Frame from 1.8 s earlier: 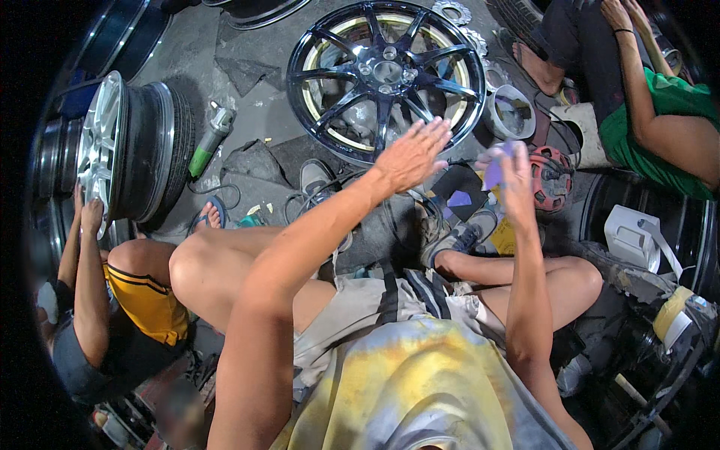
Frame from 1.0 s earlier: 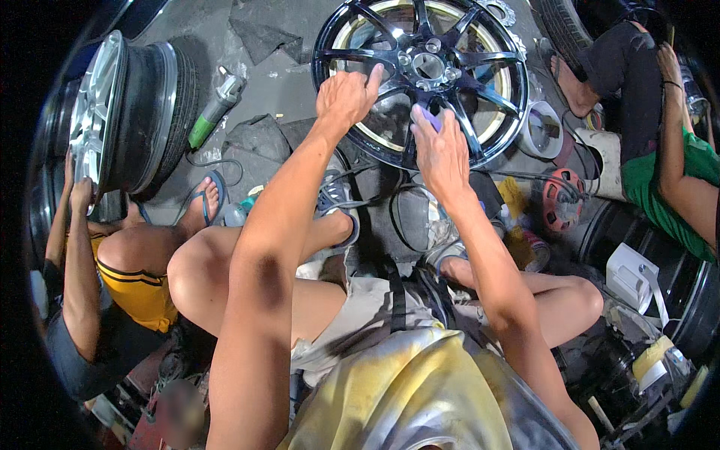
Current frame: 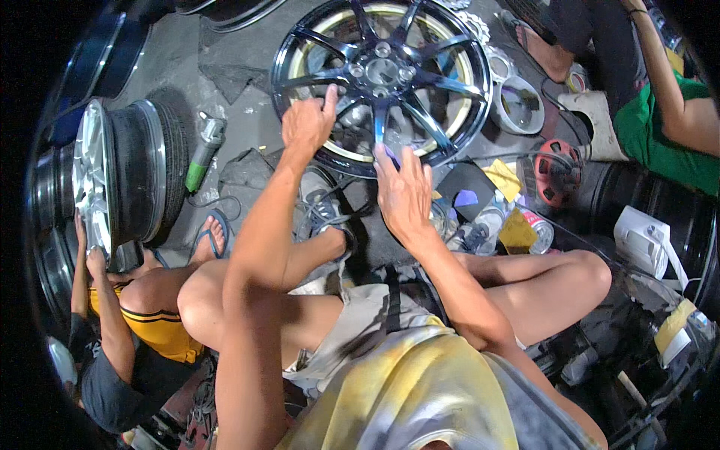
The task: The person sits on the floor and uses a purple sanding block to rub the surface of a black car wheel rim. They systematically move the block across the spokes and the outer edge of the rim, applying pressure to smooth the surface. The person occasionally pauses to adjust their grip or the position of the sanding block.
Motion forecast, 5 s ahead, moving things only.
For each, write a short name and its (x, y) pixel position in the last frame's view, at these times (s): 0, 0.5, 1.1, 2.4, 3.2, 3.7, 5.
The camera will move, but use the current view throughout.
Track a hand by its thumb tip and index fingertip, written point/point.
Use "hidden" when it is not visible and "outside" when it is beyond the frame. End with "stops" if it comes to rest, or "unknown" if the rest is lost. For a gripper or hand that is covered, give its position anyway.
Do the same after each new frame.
black car wheel rim: (381, 83) (382, 87) (382, 83) (380, 83) (382, 99) (392, 101) (383, 103)
purple sanding block: (390, 156) (388, 159) (385, 137) (377, 148) (459, 188) (485, 161) (405, 162)
left hand: (335, 88)/(323, 108) (335, 91)/(321, 110) (333, 88)/(316, 107) (329, 86)/(310, 105) (350, 127)/(332, 142) (368, 162)/(404, 144) (352, 94)/(319, 103)
right hand: (381, 169)/(383, 149) (382, 174)/(382, 154) (378, 147)/(388, 130) (369, 157)/(372, 149) (462, 199)/(464, 180) (475, 163)/(478, 165) (404, 170)/(406, 157)

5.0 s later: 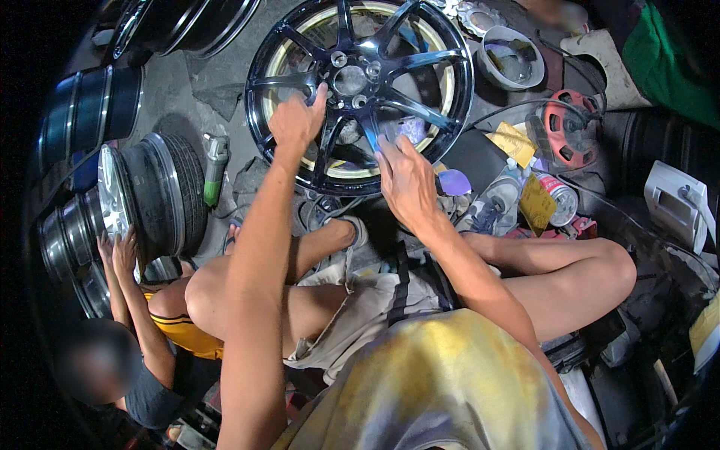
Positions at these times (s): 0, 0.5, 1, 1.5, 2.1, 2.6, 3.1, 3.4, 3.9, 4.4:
purple sanding block: (382, 146) (388, 156) (416, 136) (484, 135) (386, 156) (385, 159) (386, 164) (384, 161) (380, 147) (381, 141)
right hand: (382, 155)/(383, 141) (388, 169)/(386, 159) (418, 141)/(412, 142) (482, 122)/(476, 130) (385, 160)/(387, 148) (390, 175)/(385, 154) (387, 177)/(383, 160) (388, 173)/(383, 155) (382, 164)/(379, 147) (385, 160)/(382, 142)

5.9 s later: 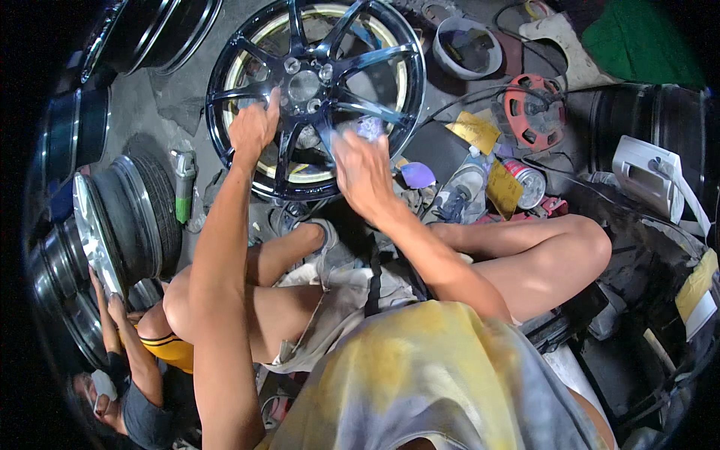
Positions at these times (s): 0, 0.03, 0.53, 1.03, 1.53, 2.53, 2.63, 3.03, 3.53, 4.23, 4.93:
purple sanding block: (339, 137) (340, 153) (586, 115) (503, 148) (504, 129) (504, 66) (498, 58) hidden hidden (577, 112) (581, 109)
dark gray sandpaper sheet: (434, 151) (434, 151) (426, 136) (424, 134) (438, 147) (439, 62) (388, 22) (331, 19) outside (503, 3) hidden
light yellow sandpaper piece: (475, 132) (475, 132) (475, 132) (475, 132) (464, 122) (441, 16) outside outside hidden hidden hidden
dark yellow sandpaper piece: (503, 189) (503, 189) (503, 189) (501, 191) (480, 149) (487, 85) (440, 23) (376, 1) hidden hidden hidden
left hand: (276, 91)/(262, 113) (276, 92)/(261, 113) (458, 166)/(451, 148) (427, 161)/(437, 148) (425, 147)/(409, 134) (422, 49)/(423, 47) (368, 18)/(368, 16) (311, 17)/(308, 10) outside outside (367, 83)/(365, 78)
right hand: (343, 162)/(337, 152) (347, 171)/(341, 162) (582, 119)/(583, 115) (504, 167)/(502, 158) (483, 128)/(480, 117) (508, 61)/(494, 69) (480, 53)/(483, 55) (414, 31)/(413, 26) outside (554, 97)/(558, 100) (571, 109)/(569, 79)

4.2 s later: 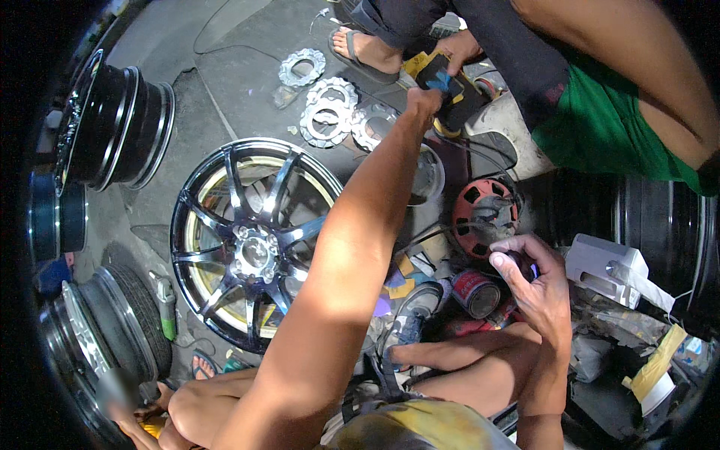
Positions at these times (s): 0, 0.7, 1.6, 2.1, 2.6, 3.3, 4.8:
purple sanding block: (520, 265) (524, 264) (392, 309) (355, 359) (353, 378) (313, 315) (299, 299)
left hand: (440, 85)/(440, 86) (313, 254)/(312, 243) (282, 332)/(292, 304) (339, 361)/(339, 354) (335, 375)/(333, 365) (238, 266)/(233, 258) (242, 245)/(239, 258)
right hand: (494, 258)/(501, 251) (511, 268)/(512, 232) (388, 303)/(389, 301) (351, 365)/(351, 351) (343, 374)/(350, 371) (311, 319)/(306, 306) (308, 314)/(300, 306)

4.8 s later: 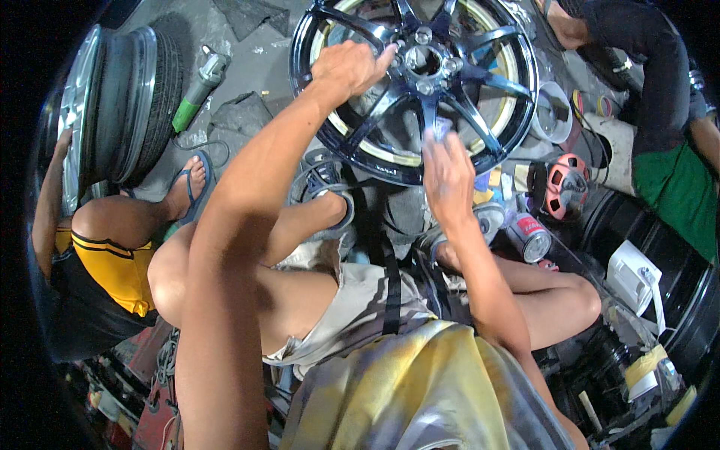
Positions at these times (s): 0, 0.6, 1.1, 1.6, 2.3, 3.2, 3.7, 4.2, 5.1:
purple sanding block: (434, 135) (434, 145) (430, 131) (432, 133) (437, 160) (434, 152) (479, 175) (429, 163) (424, 151)
left hand: (396, 54)/(360, 68) (396, 55)/(361, 69) (395, 55)/(357, 69) (393, 53)/(356, 68) (403, 54)/(370, 68) (382, 74)/(378, 52) (389, 218)/(422, 183) (387, 64)/(388, 35) (389, 65)/(393, 35)
right hand: (430, 156)/(431, 142) (427, 157)/(429, 143) (429, 153)/(429, 140) (429, 154)/(431, 140) (437, 167)/(435, 155) (429, 157)/(432, 143) (479, 171)/(490, 155) (424, 179)/(430, 159) (424, 172)/(426, 150)

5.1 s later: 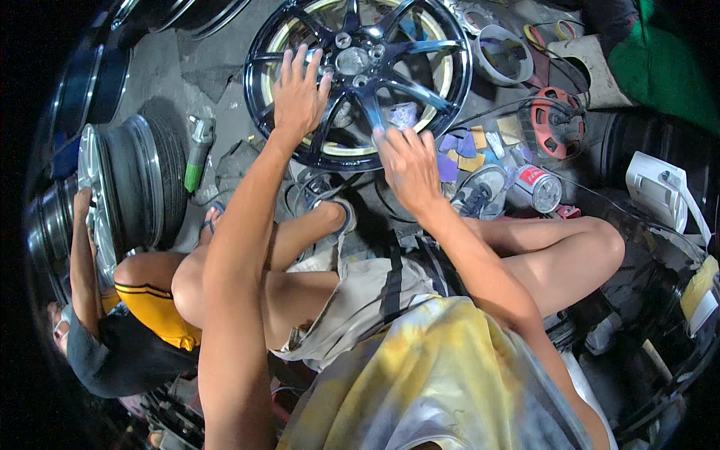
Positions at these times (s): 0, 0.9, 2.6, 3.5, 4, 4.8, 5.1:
purple sanding block: (379, 135) (383, 138) (452, 111) (419, 144) (439, 85) (475, 118) (463, 106)
left hand: (328, 77)/(319, 51) (323, 80)/(314, 54) (348, 157)/(377, 138) (280, 85)/(273, 74) (262, 104)/(257, 127) outside/(281, 14) outside
right hand: (387, 153)/(381, 134) (386, 153)/(381, 138) (447, 120)/(454, 107) (417, 143)/(418, 134) (441, 96)/(440, 81) (460, 108)/(458, 113) (429, 109)/(455, 111)

